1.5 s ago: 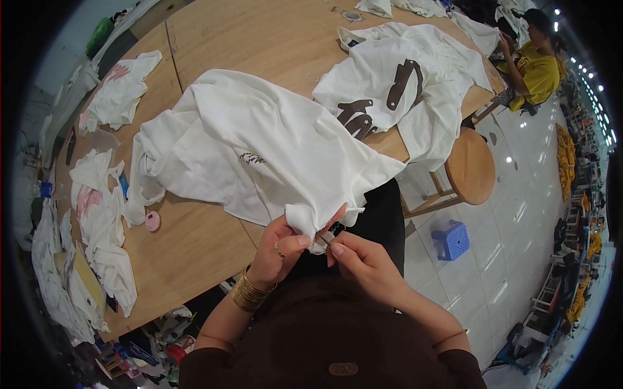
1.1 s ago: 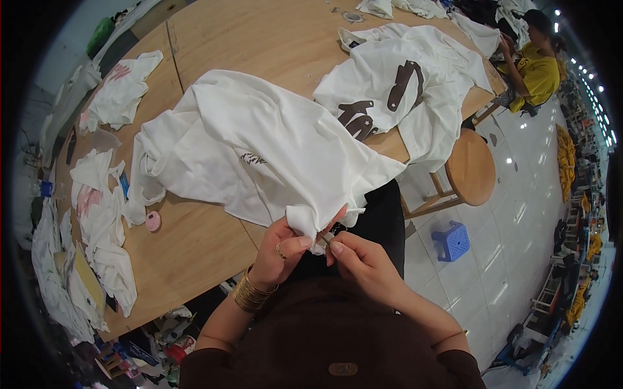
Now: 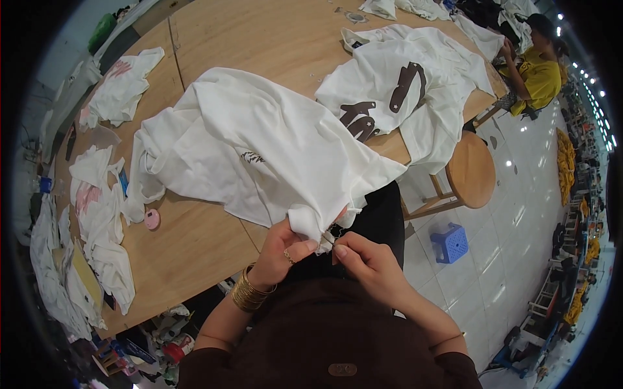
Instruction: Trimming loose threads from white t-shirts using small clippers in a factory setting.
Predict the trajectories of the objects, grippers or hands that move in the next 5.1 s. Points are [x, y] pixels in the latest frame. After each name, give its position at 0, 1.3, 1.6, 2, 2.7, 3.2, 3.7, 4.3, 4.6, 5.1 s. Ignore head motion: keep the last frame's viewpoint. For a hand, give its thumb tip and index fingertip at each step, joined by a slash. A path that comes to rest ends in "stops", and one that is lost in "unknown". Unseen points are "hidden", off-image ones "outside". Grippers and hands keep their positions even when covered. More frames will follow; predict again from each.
small blue-handled thread clippers: [332, 244] [350, 234] [356, 231] [364, 231] [366, 220] [341, 248] [339, 245] stops
left hand: [310, 244]/[318, 226] [316, 244]/[323, 227] [317, 243]/[330, 224] [317, 226]/[327, 225] [317, 227]/[333, 214] [314, 229]/[329, 213] [313, 232]/[328, 216] stops
right hand: [336, 250]/[338, 254] [345, 242]/[349, 229] [339, 228]/[346, 206] [350, 229]/[348, 212] [350, 225]/[355, 213] [348, 249]/[342, 261] unknown

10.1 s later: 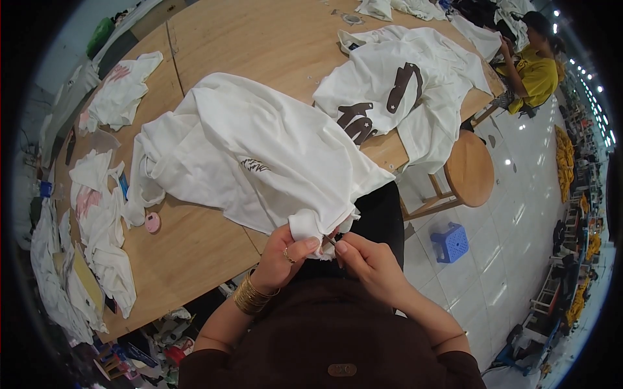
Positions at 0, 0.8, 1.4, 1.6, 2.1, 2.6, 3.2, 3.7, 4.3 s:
left hand: [312, 240]/[325, 225] [311, 242]/[323, 231] [310, 243]/[325, 225] [310, 244]/[325, 226] [317, 247]/[321, 239] stops

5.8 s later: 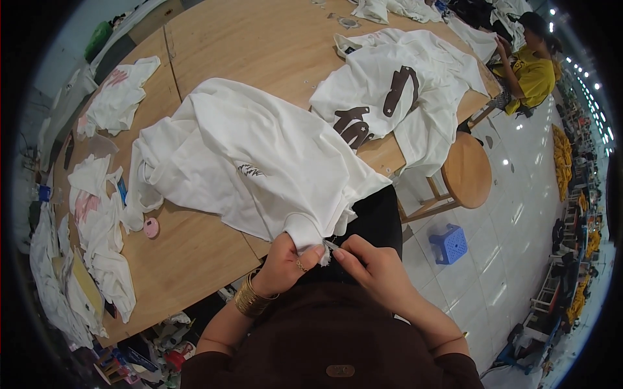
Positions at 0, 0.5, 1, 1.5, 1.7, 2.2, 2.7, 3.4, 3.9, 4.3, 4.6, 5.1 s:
white t-shirt with small black logo: [267, 159] [267, 159] [268, 160] [261, 159] [257, 160] [252, 160] [256, 157] [263, 158] stops
small blue-handled thread clippers: hidden [332, 246] [334, 242] [363, 247] [363, 248] [352, 233] [357, 224] [340, 253] [327, 245] [324, 243] [327, 241] [323, 245]
left hand: [319, 250]/[321, 244] [319, 251]/[321, 245] [318, 253]/[321, 247] [332, 250]/[340, 250] [342, 258]/[347, 259] [310, 227]/[313, 218] [307, 236]/[309, 226] [303, 234]/[312, 211] [304, 237]/[317, 214] stops

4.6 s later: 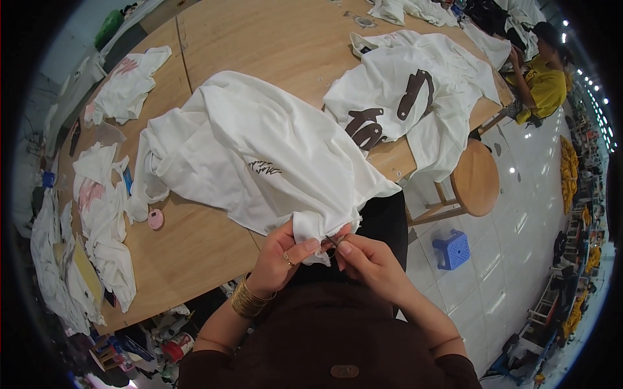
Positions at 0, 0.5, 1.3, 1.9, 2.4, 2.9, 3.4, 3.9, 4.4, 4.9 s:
right hand: [341, 244]/[340, 266] [337, 247]/[337, 267] [338, 248]/[338, 266] [337, 244]/[339, 263] [338, 248]/[338, 268] [336, 247]/[336, 262] [333, 251]/[333, 262] [334, 255]/[342, 254] stops

